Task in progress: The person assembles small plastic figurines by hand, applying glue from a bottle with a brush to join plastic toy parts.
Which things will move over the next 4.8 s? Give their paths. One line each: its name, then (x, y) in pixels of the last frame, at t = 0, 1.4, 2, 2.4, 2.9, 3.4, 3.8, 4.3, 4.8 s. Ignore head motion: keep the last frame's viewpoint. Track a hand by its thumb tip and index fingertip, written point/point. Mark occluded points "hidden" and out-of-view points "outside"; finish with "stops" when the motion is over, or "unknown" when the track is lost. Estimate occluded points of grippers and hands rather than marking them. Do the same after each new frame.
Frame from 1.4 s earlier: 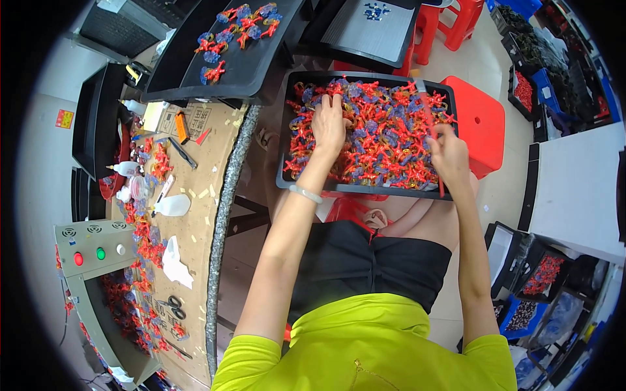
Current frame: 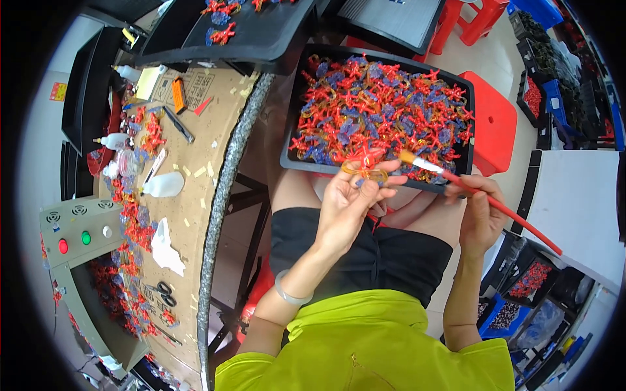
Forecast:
red-handled paintbrush: (479, 195) (447, 183) (486, 200) (459, 175) (426, 147) (396, 125) (418, 140) (435, 228) (410, 229)
red and blue plastic figurine: (366, 166) (367, 198) (331, 238) (98, 276) hidden hidden hidden hidden hidden
red and blue plastic figurine: hidden hidden hidden hidden hidden hidden (396, 105) (382, 211) (369, 200)
left hand: (375, 175)/(379, 155) (353, 213)/(386, 185) (330, 255)/(349, 235) (93, 277)/(98, 272) (157, 282)/(147, 267) (359, 230)/(364, 216) (333, 224)/(327, 202) (388, 235)/(383, 179) (356, 213)/(385, 199)
right hand: (479, 191)/(466, 176) (425, 171)/(413, 160) (458, 153)/(453, 141) (471, 134)/(465, 123) (447, 143)/(445, 136) (385, 106)/(394, 104) (398, 105)/(410, 115) (402, 210)/(424, 220) (377, 224)/(389, 221)

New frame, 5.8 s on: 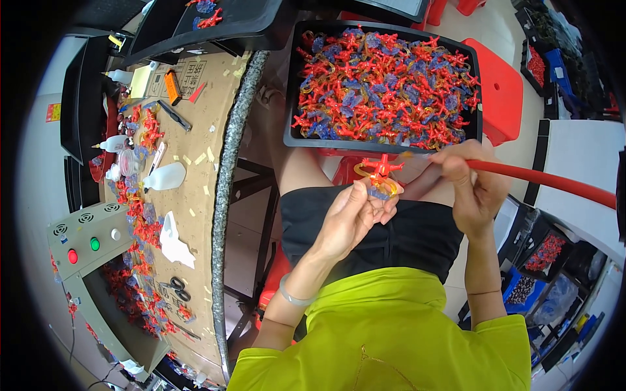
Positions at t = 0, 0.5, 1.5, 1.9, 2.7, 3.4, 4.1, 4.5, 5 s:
red-handled paintbrush: (499, 169) (497, 173) (426, 160) (436, 188) (477, 196) (465, 229) (487, 203) (448, 185) (435, 198)
red and blue plastic figurine: (380, 177) (377, 182) (387, 203) (380, 177) (363, 167) (363, 171) (368, 178) (374, 181) (369, 188)
left hand: (352, 174)/(395, 185) (351, 186)/(392, 194) (362, 198)/(396, 214) (386, 197)/(371, 186) (369, 189)/(365, 162) (378, 194)/(358, 168) (377, 196)/(360, 171) (379, 196)/(377, 173) (350, 170)/(374, 181)
right hand: (445, 160)/(442, 157) (468, 169)/(450, 170) (400, 177)/(410, 171) (389, 184)/(415, 173) (472, 204)/(439, 165) (410, 231)/(413, 208) (424, 199)/(422, 193) (400, 177)/(408, 166) (393, 184)/(407, 186)

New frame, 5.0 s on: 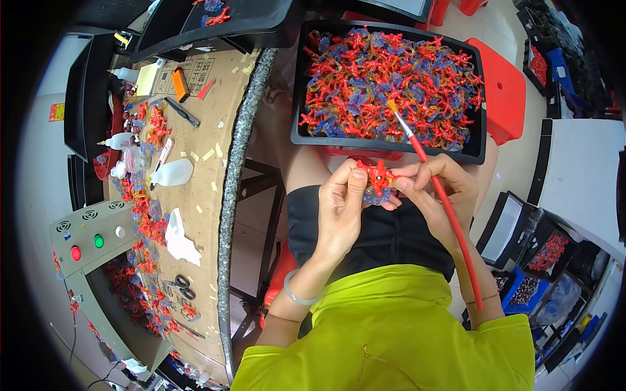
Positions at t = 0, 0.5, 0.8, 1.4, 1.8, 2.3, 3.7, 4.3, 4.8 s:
red-handled paintbrush: (442, 194) (443, 194) (439, 184) (423, 86) (427, 92) stops
red and blue plastic figurine: (378, 183) (378, 183) (380, 196) (313, 201) (228, 245) (235, 223) (276, 210) stops
white glue bottle with yellow nozzle: (173, 173) (173, 173) (173, 173) (173, 173) (173, 173) (250, 180) (333, 217) (329, 219) (326, 219)
left hand: (359, 165)/(382, 176) (354, 167)/(382, 177) (357, 186)/(388, 179) (306, 230)/(312, 164) (226, 271)/(215, 220) (242, 248)/(222, 203) (293, 241)/(262, 185) (291, 239)/(266, 184) (281, 243)/(266, 182)
right hand: (401, 179)/(414, 181) (406, 178)/(417, 185) (405, 182)/(413, 185) (430, 86)/(414, 74) (222, 170)/(204, 141) (254, 201)/(247, 152) (328, 236)/(333, 188) stops

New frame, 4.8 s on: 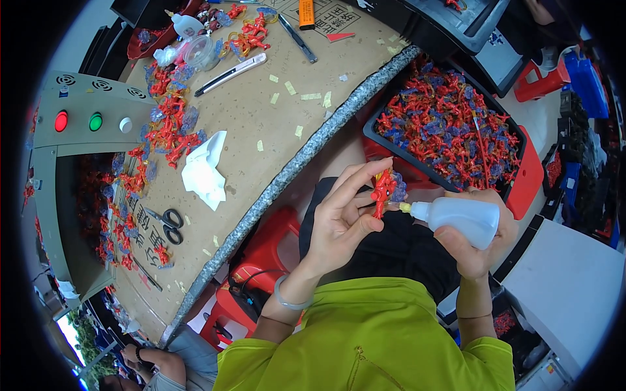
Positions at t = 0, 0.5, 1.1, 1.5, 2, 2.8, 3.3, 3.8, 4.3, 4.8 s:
red and blue plastic figurine: (387, 191) (350, 201) (370, 221) (502, 290) (521, 284) (321, 263) (404, 218) (446, 220) (484, 225) (459, 196)
white glue bottle with yellow nozzle: (460, 219) (387, 110) (270, 96) stops
white tissue: (204, 170) (204, 170) (204, 170) (204, 170) (204, 170) (206, 170) (444, 195) (433, 251) (455, 249) (488, 211)
left hand: (387, 225)/(382, 160) (340, 235)/(350, 164) (333, 241)/(375, 182) (511, 306)/(497, 278) (527, 310)/(521, 265) (289, 314)/(324, 217) (411, 252)/(413, 194) (444, 252)/(454, 206) (489, 260)/(476, 200) (458, 218)/(465, 176)
right hand: (432, 234)/(455, 197) (371, 125)/(369, 96) (340, 109)/(345, 65) (483, 207)/(495, 187) (490, 206)/(500, 189) (213, 176)/(205, 169) (460, 194)/(463, 181) (444, 248)/(445, 236) (475, 247)/(478, 246) (496, 218)/(504, 210)

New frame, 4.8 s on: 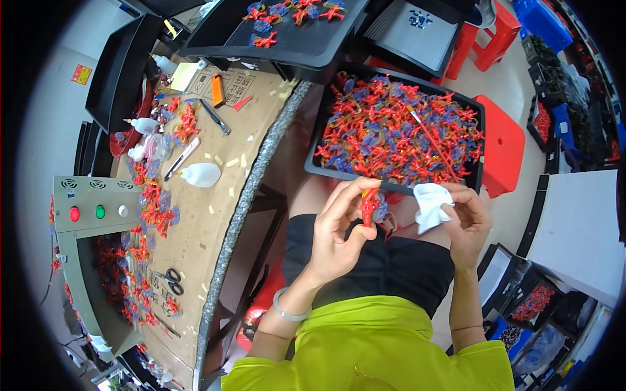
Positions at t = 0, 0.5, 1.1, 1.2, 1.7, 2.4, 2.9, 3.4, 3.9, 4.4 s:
red and blue plastic figurine: (372, 206) (361, 216) (353, 219) (333, 223) (275, 263) (329, 237) (351, 230) (356, 207) (275, 39) hidden
white tissue: (431, 205) (387, 229) (412, 214) (406, 190) (223, 129) (219, 140) stops
left hand: (379, 227)/(373, 184) (375, 237)/(364, 192) (338, 242)/(356, 189) (296, 241)/(339, 190) (230, 279)/(294, 224) (302, 216)/(342, 202) (336, 213)/(362, 200) (352, 209)/(351, 196) (287, 46)/(270, 33) (391, 115)/(389, 96)
right hand: (441, 210)/(446, 199) (397, 238)/(394, 218) (413, 211)/(418, 201) (417, 182)/(412, 172) (244, 133)/(211, 124) (338, 222)/(324, 211) (366, 219)/(359, 210) (375, 214)/(369, 202) (547, 258)/(530, 162) (519, 323)/(536, 297)

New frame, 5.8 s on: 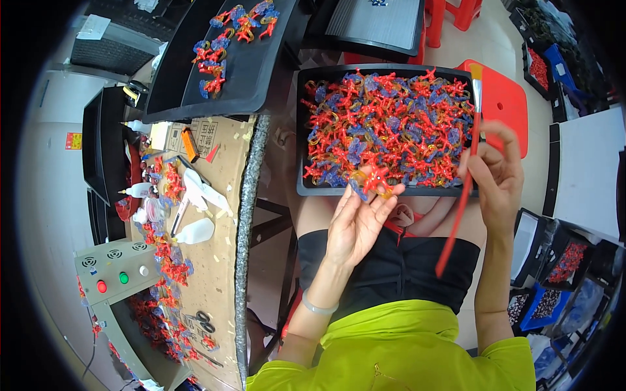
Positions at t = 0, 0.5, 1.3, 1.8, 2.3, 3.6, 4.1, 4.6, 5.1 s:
red-handled paintbrush: (471, 171) (462, 195) (476, 253) (445, 209) (444, 211) (388, 155) stops
red and blue plastic figurine: (373, 182) (371, 198) (369, 203) (386, 224) (389, 229) (239, 278) (233, 270) (234, 263) (234, 263)
white glue bottle with yellow nozzle: (196, 232) (196, 232) (196, 232) (196, 232) (196, 232) (196, 232) (242, 247) (253, 238) (249, 240)
left hand: (348, 192)/(366, 166) (352, 211)/(363, 192) (360, 216)/(369, 183) (372, 231)/(383, 211) (389, 237)/(370, 201) (241, 281)/(231, 271) (238, 271)/(223, 263) (241, 265)/(224, 255) (241, 265)/(224, 255)
right hand: (477, 149)/(473, 140) (455, 206)/(435, 193) (413, 253)/(418, 237) (394, 208)/(412, 200) (384, 207)/(410, 199) (231, 242)/(202, 216) (245, 255)/(243, 234) (255, 249)/(257, 232) (252, 251)/(251, 232)

